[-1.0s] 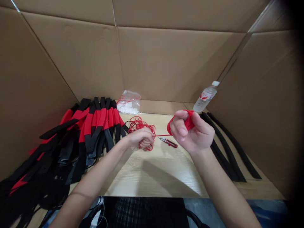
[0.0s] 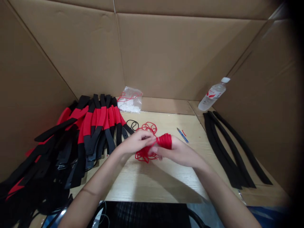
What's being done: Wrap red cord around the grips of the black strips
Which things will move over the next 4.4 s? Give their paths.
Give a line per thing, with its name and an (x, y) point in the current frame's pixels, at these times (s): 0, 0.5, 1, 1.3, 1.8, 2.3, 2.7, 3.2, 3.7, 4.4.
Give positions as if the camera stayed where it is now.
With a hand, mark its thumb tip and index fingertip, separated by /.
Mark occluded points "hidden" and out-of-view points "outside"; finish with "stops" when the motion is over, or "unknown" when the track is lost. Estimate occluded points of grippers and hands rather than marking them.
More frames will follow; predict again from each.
left hand: (157, 139)/(152, 146) (149, 143)/(153, 134) (149, 146)/(150, 138) (142, 140)/(141, 141) (151, 145)/(146, 142) (149, 146)/(149, 142) (149, 142)/(149, 139) (141, 139)/(139, 135) (147, 143)/(147, 141) (145, 139)/(143, 135)
right hand: (155, 146)/(153, 152) (152, 141)/(162, 152) (154, 136)/(153, 144) (162, 133)/(159, 139) (156, 141)/(152, 145) (154, 142)/(153, 139) (154, 144)/(155, 149) (157, 142)/(163, 147) (156, 141)/(161, 147) (151, 143)/(151, 149)

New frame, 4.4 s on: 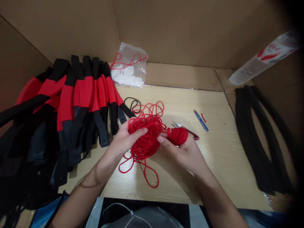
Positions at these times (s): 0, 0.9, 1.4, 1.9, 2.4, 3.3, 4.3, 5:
tangled red cord: (146, 138) (146, 139) (145, 136) (147, 137) (153, 138) (153, 138) (156, 146) (164, 150)
left hand: (149, 129)/(145, 122) (149, 134)/(145, 119) (149, 141)/(148, 123) (135, 137)/(144, 120) (150, 145)/(150, 143) (158, 153)/(158, 153) (150, 137)/(153, 128) (147, 146)/(142, 154)
right hand: (157, 137)/(158, 146) (153, 140)/(152, 146) (153, 138)/(160, 150) (160, 135)/(170, 147) (160, 134)/(171, 146) (159, 141)/(171, 152) (152, 161)/(148, 149) (190, 117)/(172, 121)

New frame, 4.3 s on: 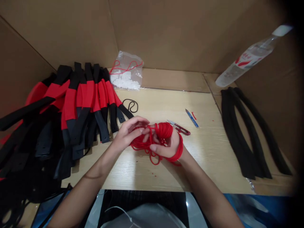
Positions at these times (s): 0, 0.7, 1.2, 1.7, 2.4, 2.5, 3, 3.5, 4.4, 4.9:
tangled red cord: (151, 137) (158, 141) (158, 146) (157, 141) (158, 137) (157, 137) (157, 138) (155, 133) (164, 135) (152, 137)
left hand: (146, 131)/(149, 124) (144, 138)/(140, 145) (154, 135)/(149, 142) (127, 117)/(129, 117) (144, 125)/(147, 127) (145, 128)/(147, 128) (150, 139)/(152, 133) (158, 137)/(148, 123) (147, 127)/(145, 128) (130, 109)/(129, 113)
right hand: (147, 147)/(144, 140) (178, 112)/(164, 117) (160, 123)/(160, 139) (182, 110)/(170, 116) (168, 119)/(163, 124) (161, 125)/(157, 123) (157, 124)/(153, 129) (173, 122)/(151, 110) (131, 147)/(142, 111) (157, 150)/(145, 137)

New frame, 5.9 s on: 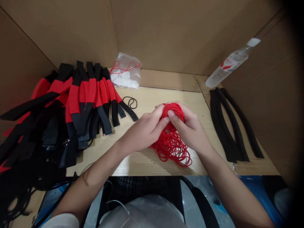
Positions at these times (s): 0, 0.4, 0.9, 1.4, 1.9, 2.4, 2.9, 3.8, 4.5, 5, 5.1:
tangled red cord: (170, 134) (170, 136) (167, 136) (154, 130) (155, 131) (151, 137) (148, 134) (149, 135) (151, 134) (150, 132) (150, 131)
left hand: (169, 118)/(172, 116) (167, 121)/(171, 127) (156, 136)/(155, 124) (147, 109)/(146, 113) (145, 109)/(146, 113) (143, 130)/(148, 125) (138, 140)/(137, 129) (137, 136)/(139, 132) (141, 140)/(143, 133) (143, 138)/(143, 136) (141, 137)/(143, 136)
right hand: (166, 112)/(159, 107) (163, 124)/(165, 122) (179, 111)/(177, 120) (208, 104)/(205, 106) (165, 121)/(155, 120) (152, 134)/(149, 132) (152, 136)/(147, 133) (155, 134)/(154, 135) (158, 133)/(158, 141) (154, 147)/(144, 145) (153, 147)/(145, 149)

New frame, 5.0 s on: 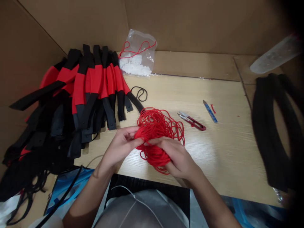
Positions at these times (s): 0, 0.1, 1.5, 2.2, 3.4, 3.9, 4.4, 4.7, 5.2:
tangled red cord: (158, 133) (158, 132) (153, 134) (155, 136) (154, 149) (154, 148) (156, 147) (157, 143) (157, 141)
left hand: (148, 140)/(149, 137) (146, 139)/(149, 137) (141, 137)/(137, 126) (142, 140)/(142, 117) (147, 145)/(149, 134) (143, 141)/(147, 133) (143, 149)/(147, 134) (147, 146)/(147, 134) (146, 154)/(151, 131)
right hand: (161, 153)/(148, 151) (160, 153)/(150, 154) (199, 122)/(194, 127) (201, 146)/(192, 157) unknown

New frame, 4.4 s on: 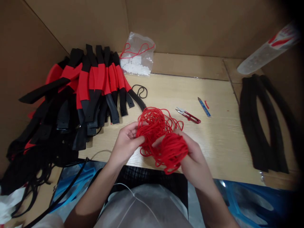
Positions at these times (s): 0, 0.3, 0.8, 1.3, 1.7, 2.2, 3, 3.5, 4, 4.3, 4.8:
left hand: (146, 138)/(149, 125) (150, 136)/(150, 125) (149, 143)/(152, 123) (149, 141)/(148, 125) (148, 143)/(148, 125) (153, 142)/(152, 130) (153, 143)/(152, 130) (155, 137)/(155, 131) (155, 140)/(156, 132) (153, 141)/(153, 130) (152, 140)/(151, 130)
right hand: (168, 145)/(162, 149) (166, 159)/(150, 147) (162, 157)/(146, 146) (161, 155)/(154, 157) (166, 168)/(163, 164) unknown

